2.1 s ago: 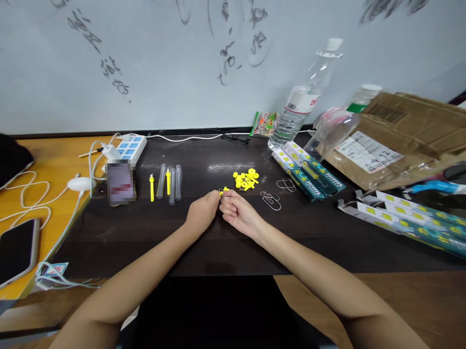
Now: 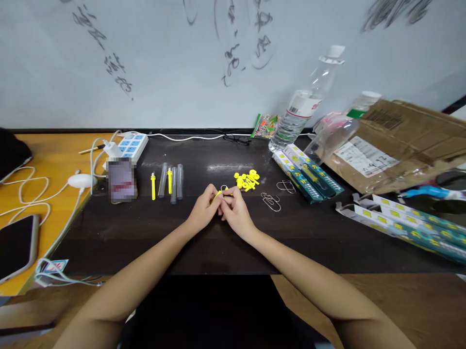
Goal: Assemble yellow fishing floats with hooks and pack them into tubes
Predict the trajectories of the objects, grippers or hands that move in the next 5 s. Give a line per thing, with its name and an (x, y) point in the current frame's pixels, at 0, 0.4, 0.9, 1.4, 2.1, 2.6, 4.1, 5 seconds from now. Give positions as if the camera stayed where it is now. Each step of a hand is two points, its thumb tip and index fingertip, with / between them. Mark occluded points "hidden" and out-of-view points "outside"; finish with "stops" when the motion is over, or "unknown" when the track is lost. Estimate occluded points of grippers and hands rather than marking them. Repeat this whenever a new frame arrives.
yellow float stick: (219, 194) (219, 195) (222, 199) (222, 198) (224, 203) (222, 200) (218, 191) (220, 193)
left hand: (222, 195)/(218, 201) (220, 197)/(217, 203) (222, 201)/(222, 205) (221, 200)/(222, 204) (223, 203)/(224, 212) (222, 201)/(223, 207) (219, 194)/(220, 197) (220, 194)/(220, 200)
right hand: (220, 199)/(224, 197) (223, 197)/(226, 199) (226, 193)/(228, 206) (227, 195)/(226, 206) (228, 194)/(229, 206) (228, 193)/(232, 206) (225, 194)/(226, 199) (227, 196)/(226, 192)

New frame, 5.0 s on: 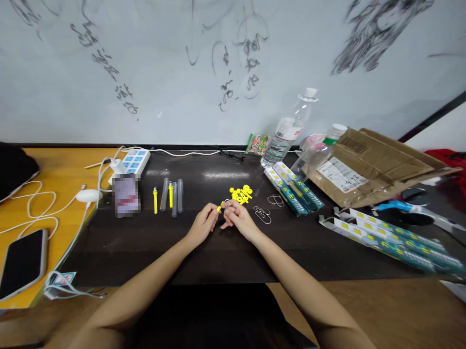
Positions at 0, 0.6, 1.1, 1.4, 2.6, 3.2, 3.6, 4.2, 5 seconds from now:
left hand: (218, 210)/(218, 215) (218, 211)/(216, 217) (218, 212)/(217, 218) (218, 213)/(218, 219) (214, 213)/(217, 215) (213, 212)/(214, 216) (212, 218)/(215, 218) stops
right hand: (224, 212)/(223, 208) (221, 217)/(221, 219) (222, 218)/(222, 220) (223, 219)/(223, 221) (221, 210)/(224, 212) (221, 210)/(224, 212) (221, 209)/(224, 209) (220, 209)/(224, 206) (220, 209)/(222, 209)

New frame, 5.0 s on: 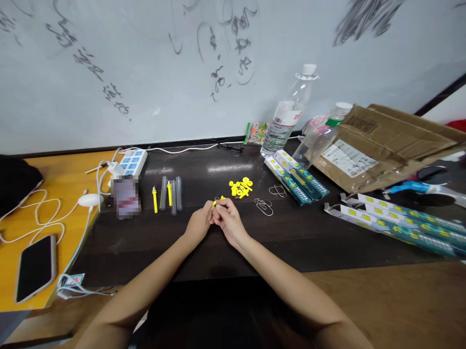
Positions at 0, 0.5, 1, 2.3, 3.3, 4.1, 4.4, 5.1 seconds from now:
yellow float stick: (214, 205) (210, 203) (204, 211) (213, 203) (211, 202) (212, 204) (212, 205) (211, 208)
small yellow cap: (223, 198) (221, 204) (210, 208) hidden hidden hidden hidden hidden
left hand: (212, 215)/(214, 214) (211, 208)/(211, 211) (206, 198)/(210, 203) (211, 211)/(214, 211) (209, 212)/(212, 212) (211, 208)/(213, 211) (211, 208)/(213, 212) (218, 215)/(209, 212)

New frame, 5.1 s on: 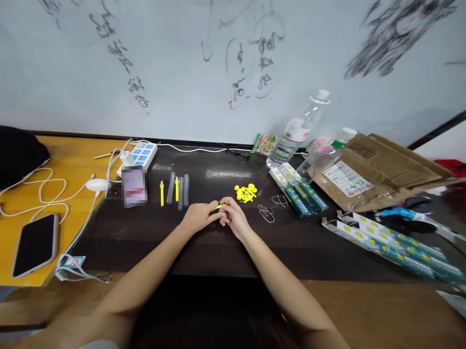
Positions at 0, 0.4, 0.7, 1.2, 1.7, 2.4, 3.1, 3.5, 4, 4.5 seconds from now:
yellow float stick: (217, 207) (219, 206) (218, 209) (219, 212) (217, 213) (215, 207) (214, 208) (211, 210) (202, 214) hidden
small yellow cap: hidden hidden hidden (227, 200) (225, 191) (223, 179) (223, 179) (226, 173) (230, 195) (223, 193)
left hand: (224, 215)/(214, 211) (219, 208)/(215, 214) (226, 222)/(214, 212) (225, 219)/(220, 217) (226, 217)/(213, 222) (208, 191)/(212, 194) (209, 192)/(210, 187) (213, 195)/(217, 193) (212, 195)/(214, 193) (214, 199)/(218, 198)
right hand: (222, 207)/(223, 203) (220, 204)/(215, 194) (221, 203)/(215, 200) (220, 204)/(217, 206) (223, 198)/(224, 194) (224, 200)/(230, 206) (230, 189)/(229, 192) (230, 175)/(226, 173) (232, 192)/(231, 188) (252, 199)/(251, 196)

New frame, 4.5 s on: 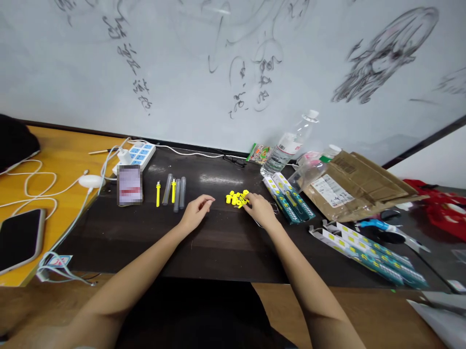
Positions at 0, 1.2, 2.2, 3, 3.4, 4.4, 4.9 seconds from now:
yellow float stick: hidden (205, 210) hidden (206, 211) (208, 212) (198, 217) (197, 221)
thin yellow float tip: (245, 202) (217, 202) (215, 204) (221, 207) (224, 209) (205, 191) (210, 197)
clear plastic tube: (182, 193) (182, 193) (182, 193) (182, 193) (182, 193) (182, 193) (192, 186)
left hand: (211, 202)/(214, 202) (213, 206)/(211, 206) (210, 206)/(209, 206) (213, 206)/(211, 206) (216, 209)/(214, 210) (208, 197)/(209, 202) (208, 201)/(203, 206)
right hand: (246, 205)/(245, 202) (221, 205)/(217, 202) (216, 209)/(215, 207) (219, 207)/(218, 208) (221, 210)/(220, 210) (216, 202)/(212, 201) unknown

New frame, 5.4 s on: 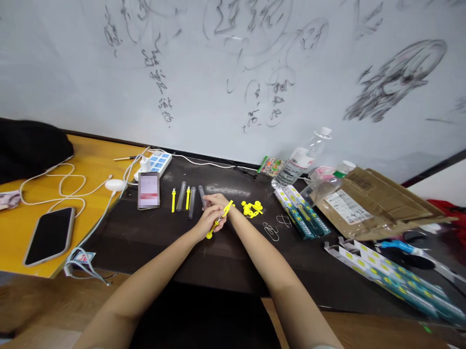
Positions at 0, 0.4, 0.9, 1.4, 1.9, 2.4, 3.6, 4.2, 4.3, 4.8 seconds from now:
yellow float stick: (214, 227) (216, 229) (223, 227) (221, 219) (218, 224) (223, 223) (240, 210) stops
thin yellow float tip: (228, 207) (234, 212) (234, 214) (232, 210) (241, 204) (243, 201) (264, 189) stops
clear plastic tube: (218, 188) (226, 183) (250, 192) (248, 195) (246, 199) (248, 195) (261, 190) (252, 201) stops
left hand: (226, 211)/(221, 215) (232, 217)/(228, 222) (232, 218)/(229, 224) (228, 214)/(226, 216) (227, 217)/(224, 198) (229, 213)/(227, 200) (234, 217)/(230, 223) stops

